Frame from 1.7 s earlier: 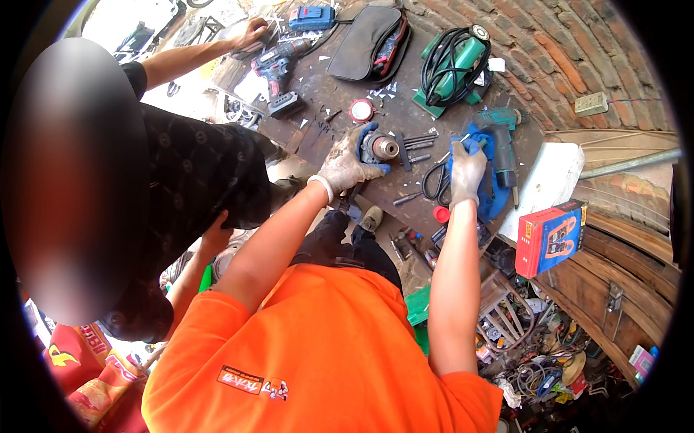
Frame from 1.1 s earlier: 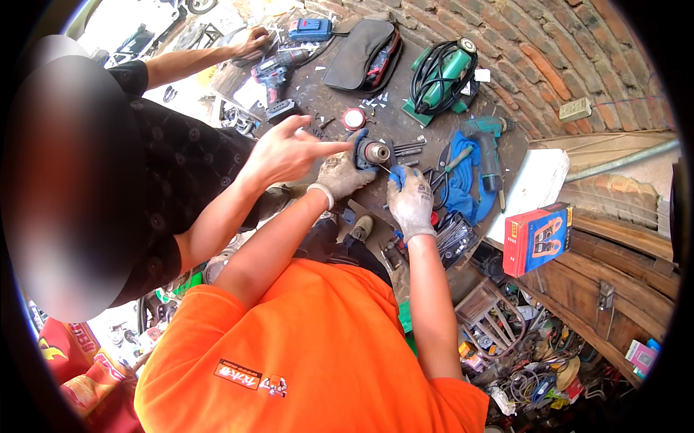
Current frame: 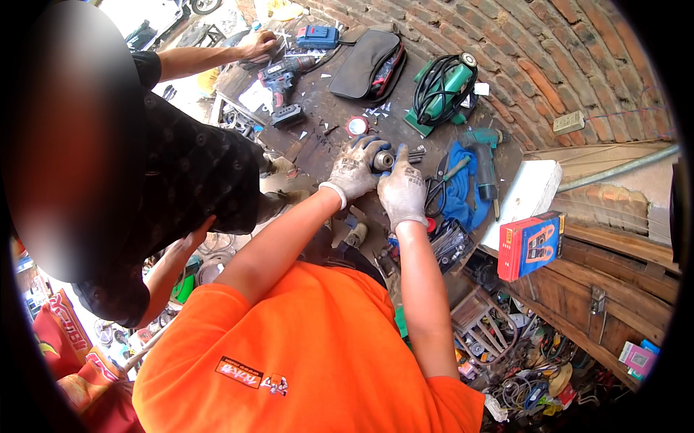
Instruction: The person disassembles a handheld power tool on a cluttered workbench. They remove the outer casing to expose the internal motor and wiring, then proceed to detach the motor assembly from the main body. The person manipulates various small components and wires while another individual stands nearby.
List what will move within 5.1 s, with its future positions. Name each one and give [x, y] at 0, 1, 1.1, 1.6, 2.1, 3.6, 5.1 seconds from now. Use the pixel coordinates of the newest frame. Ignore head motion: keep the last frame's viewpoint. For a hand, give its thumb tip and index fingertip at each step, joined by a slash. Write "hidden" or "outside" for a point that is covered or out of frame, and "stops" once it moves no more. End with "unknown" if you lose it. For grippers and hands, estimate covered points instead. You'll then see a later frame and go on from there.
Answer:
right hand: [390, 175]/[404, 153] [395, 171]/[400, 161] [396, 174]/[401, 169] [403, 179]/[413, 181] [391, 177]/[398, 188] [402, 174]/[400, 165] [403, 175]/[399, 161]

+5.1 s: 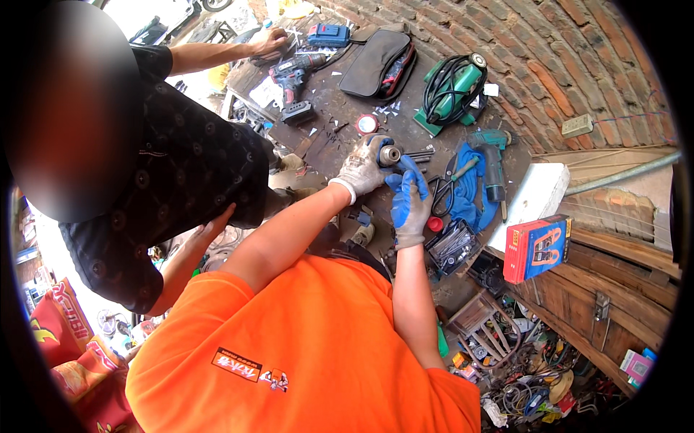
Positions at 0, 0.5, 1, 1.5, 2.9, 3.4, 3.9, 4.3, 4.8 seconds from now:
silver L-shaped hex key: hidden hidden hidden hidden [420, 167] [406, 195] [419, 193] [418, 208] [429, 194]
left hand: [394, 172]/[388, 141] [393, 171]/[388, 141] [394, 172]/[388, 140] [394, 171]/[389, 140] [389, 174]/[383, 137] [371, 206]/[376, 190] [345, 162]/[342, 152] [357, 144]/[353, 134] [394, 131]/[396, 126]
right hand: [411, 173]/[407, 159] [426, 164]/[410, 154] [418, 168]/[421, 153] [432, 166]/[414, 162] [400, 167]/[403, 156] [387, 194]/[386, 183] [408, 186]/[399, 178] [407, 202]/[403, 190] [426, 179]/[425, 164]

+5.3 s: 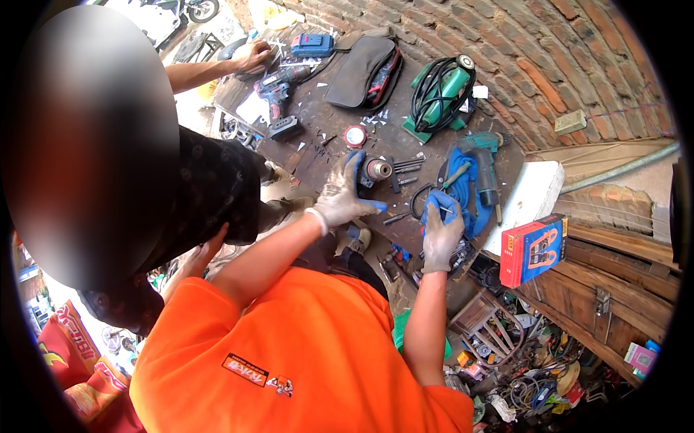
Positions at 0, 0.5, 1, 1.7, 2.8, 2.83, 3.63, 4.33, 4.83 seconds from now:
grey cordless drill with metal chuck: [372, 172] [380, 196] [381, 193] [384, 194] [384, 192] [384, 192] [383, 188] [381, 186] [371, 187]
silver L-shaped hex key: [442, 209] [407, 181] hidden hidden hidden hidden hidden hidden hidden
left hand: [375, 193]/[359, 148] [370, 207]/[380, 167] [372, 210]/[383, 168] [389, 214]/[389, 170] [392, 205]/[388, 169] [392, 205]/[389, 169] [391, 201]/[386, 164] [390, 208]/[389, 162] [370, 180]/[383, 175]
right hand: [431, 203]/[434, 194] [417, 186]/[413, 177] [402, 183]/[400, 177] [390, 185]/[395, 189] [396, 190]/[400, 185] [396, 190]/[400, 182] [404, 165]/[395, 160] [407, 163]/[398, 149] [396, 156]/[389, 150]

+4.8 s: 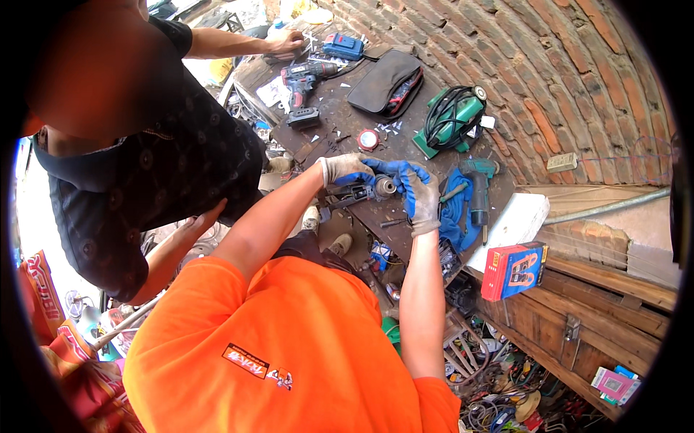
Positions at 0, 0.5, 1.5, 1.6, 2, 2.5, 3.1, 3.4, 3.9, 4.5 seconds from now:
left hand: [372, 183]/[384, 180] [380, 174]/[386, 168] [377, 175]/[385, 168] [380, 176]/[388, 169] [377, 159]/[386, 148] [369, 214]/[385, 170] [374, 205]/[382, 169] stops
right hand: [405, 163]/[397, 157] [416, 156]/[402, 149] [410, 162]/[402, 153] [408, 166]/[406, 153] [454, 186]/[452, 170] [429, 210]/[426, 193] [417, 202]/[417, 186] [401, 201]/[401, 185] [427, 205]/[417, 194] [426, 207]/[418, 192]

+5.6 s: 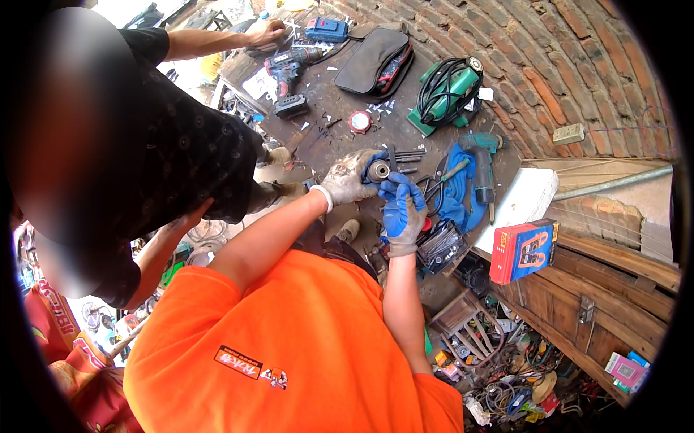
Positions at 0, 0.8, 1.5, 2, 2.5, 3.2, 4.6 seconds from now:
right hand: [406, 186]/[396, 175] [407, 175]/[391, 182] [393, 184]/[393, 167] [419, 171]/[406, 161] [379, 177]/[378, 168] [394, 183]/[398, 168] [407, 172]/[409, 157]

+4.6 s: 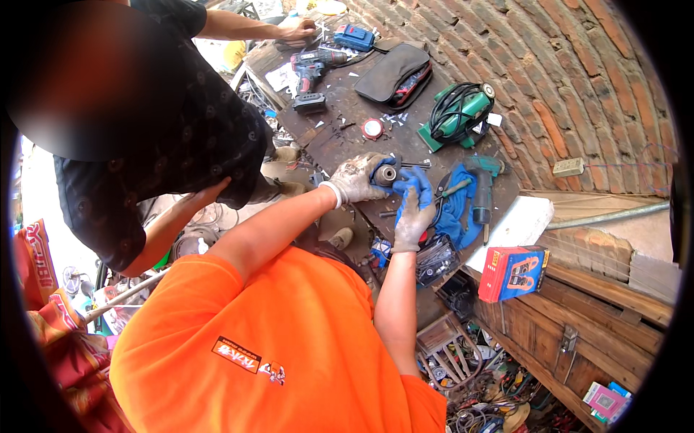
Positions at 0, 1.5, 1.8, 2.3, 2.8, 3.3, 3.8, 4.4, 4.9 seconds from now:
grey cordless drill with metal chuck: [385, 174] [370, 177] [370, 177] [376, 177] [378, 180] [380, 188] [377, 175] [380, 174] [384, 179]
silver L-shaped hex key: hidden [427, 161] [407, 185] hidden hidden hidden hidden hidden hidden
left hand: [385, 194]/[389, 159] [388, 149]/[396, 138] [369, 158]/[382, 143] [366, 197]/[370, 157] [365, 197]/[377, 158] [365, 201]/[371, 156] [372, 195]/[363, 149] [377, 195]/[363, 149] [373, 196]/[370, 152]
right hand: [412, 182]/[415, 168] [424, 156]/[419, 150] [404, 195]/[407, 181] [400, 181]/[409, 173] [403, 153]/[410, 146] [426, 204]/[430, 193] [395, 198]/[396, 186] [384, 195]/[386, 183] [398, 191]/[404, 200]

